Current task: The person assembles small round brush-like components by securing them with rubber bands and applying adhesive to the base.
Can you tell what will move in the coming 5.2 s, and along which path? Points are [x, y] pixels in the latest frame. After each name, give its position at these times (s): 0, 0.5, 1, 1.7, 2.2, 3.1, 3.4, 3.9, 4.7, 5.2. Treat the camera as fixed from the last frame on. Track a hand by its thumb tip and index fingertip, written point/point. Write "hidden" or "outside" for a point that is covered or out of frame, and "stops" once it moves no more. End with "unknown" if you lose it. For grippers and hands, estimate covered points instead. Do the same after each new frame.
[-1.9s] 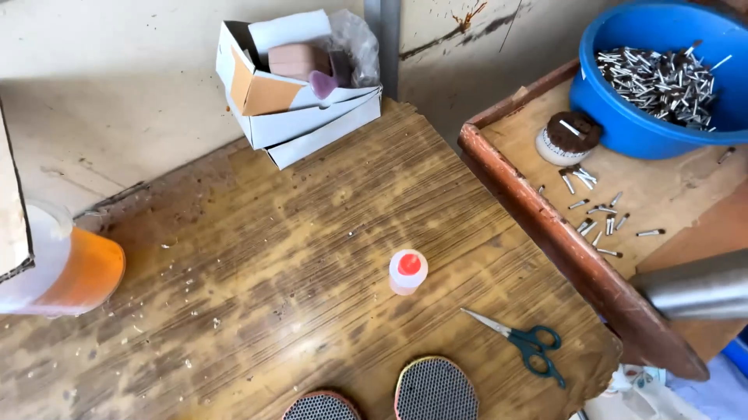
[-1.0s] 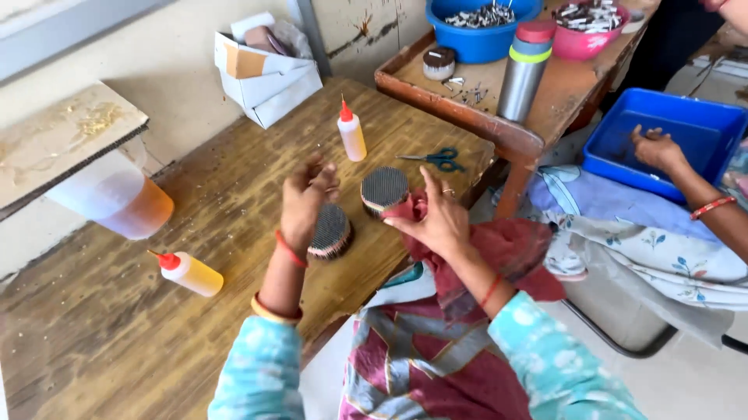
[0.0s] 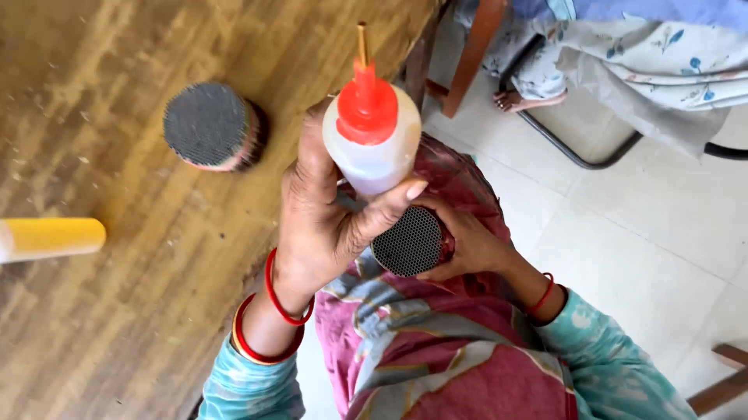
translucent glue bottle with red nozzle: [372, 138] [359, 261] [362, 264] [353, 269] [359, 269] [355, 304] [355, 299] [357, 303] [345, 322] [374, 325]
round banded bundle of brush tips: [408, 240] [400, 264] [396, 255] [399, 267] [402, 276] [386, 264] stops
left hand: [415, 192]/[361, 115] [374, 276]/[358, 249] [374, 278]/[359, 253] [356, 283]/[352, 256] [365, 282]/[353, 253] [345, 320]/[330, 281] [321, 303]/[349, 273] [335, 316]/[355, 277] [352, 338]/[353, 293] [402, 312]/[374, 285]
right hand: [422, 278]/[412, 202] [423, 286]/[391, 231] [404, 293]/[392, 226] [423, 286]/[397, 235] [414, 316]/[403, 240] [400, 296]/[383, 234] [398, 300]/[377, 236] stops

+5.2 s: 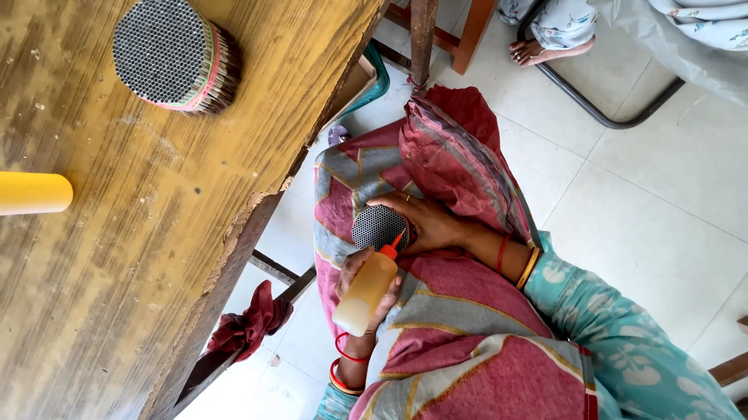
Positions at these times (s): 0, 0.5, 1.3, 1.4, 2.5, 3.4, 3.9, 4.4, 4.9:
translucent glue bottle with red nozzle: [368, 291] [381, 291] [388, 295] [388, 292] [390, 295] stops
left hand: [399, 276]/[369, 249] [411, 272]/[384, 250] [415, 274]/[390, 245] [415, 275]/[390, 246] [417, 276]/[392, 248] stops

